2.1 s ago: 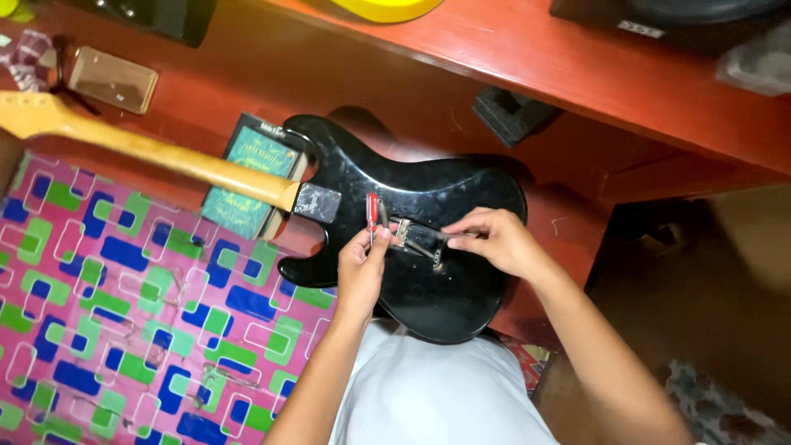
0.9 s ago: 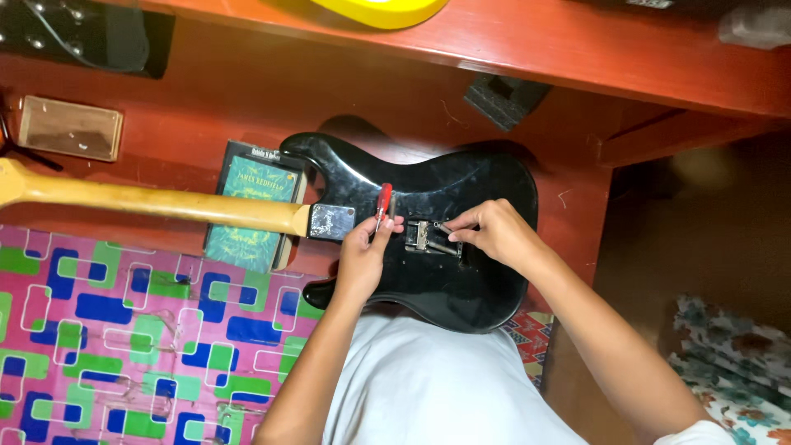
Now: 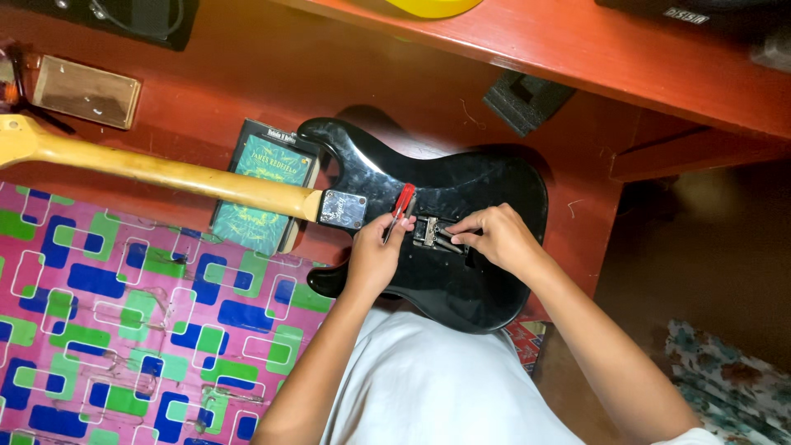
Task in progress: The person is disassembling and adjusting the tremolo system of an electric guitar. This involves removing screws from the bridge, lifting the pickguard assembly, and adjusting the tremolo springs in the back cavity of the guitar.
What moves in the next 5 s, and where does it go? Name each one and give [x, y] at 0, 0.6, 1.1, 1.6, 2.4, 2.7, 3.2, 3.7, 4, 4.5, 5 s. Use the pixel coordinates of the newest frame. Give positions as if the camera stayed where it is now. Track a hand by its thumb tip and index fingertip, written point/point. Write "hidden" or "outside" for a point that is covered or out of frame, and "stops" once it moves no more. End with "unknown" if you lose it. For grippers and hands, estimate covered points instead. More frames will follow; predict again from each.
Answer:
red-handled screwdriver: [400, 208] [399, 209] [431, 221] [429, 192] [441, 226] [446, 224] [444, 233] [440, 242] [442, 251] [433, 253] [432, 256]
metal tremolo spring: hidden hidden [447, 225] [467, 211] [501, 216] [506, 228] [496, 235] [494, 248] [493, 255] [489, 236] [473, 210]
left hand: [404, 219]/[414, 216] [401, 221]/[412, 218] [445, 238]/[444, 229] [444, 221]/[450, 204] [430, 232]/[427, 232] [430, 226]/[427, 229] [430, 225]/[427, 229] [434, 242]/[425, 231] [430, 251]/[428, 246] [424, 254]/[425, 253] [422, 256]/[427, 254]
right hand: [455, 238]/[448, 232] [477, 241]/[475, 224] [469, 242]/[470, 221] [474, 217]/[467, 212] [501, 224]/[500, 210] [505, 231]/[506, 219] [497, 241]/[494, 234] [484, 258]/[474, 249] [485, 257]/[476, 243] [477, 241]/[476, 233] [480, 221]/[471, 207]

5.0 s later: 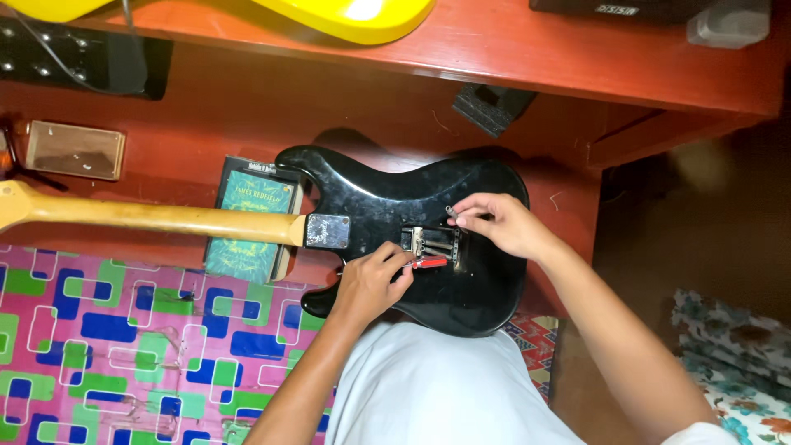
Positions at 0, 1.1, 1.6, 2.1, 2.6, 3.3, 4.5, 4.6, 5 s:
red-handled screwdriver: [417, 263] [414, 265] [416, 264] [416, 263] [417, 264] [414, 267] [493, 279] [482, 270] [482, 276]
metal tremolo spring: [452, 214] [434, 236] [434, 236] [433, 235] [434, 234] [437, 235] [430, 235] stops
left hand: [407, 265]/[412, 262] [407, 267]/[410, 265] [408, 266]/[410, 264] [407, 267]/[412, 264] [408, 267]/[412, 265] [404, 269]/[408, 266] [396, 249]/[402, 234] [397, 256]/[400, 235] [395, 257]/[399, 233]
right hand: [459, 223]/[450, 210] [439, 240]/[437, 240] [444, 240]/[443, 243] [447, 243]/[446, 237] [445, 241]/[443, 241] [470, 249]/[457, 240] [496, 280]/[496, 269] [487, 273]/[483, 264] [486, 273]/[482, 269]

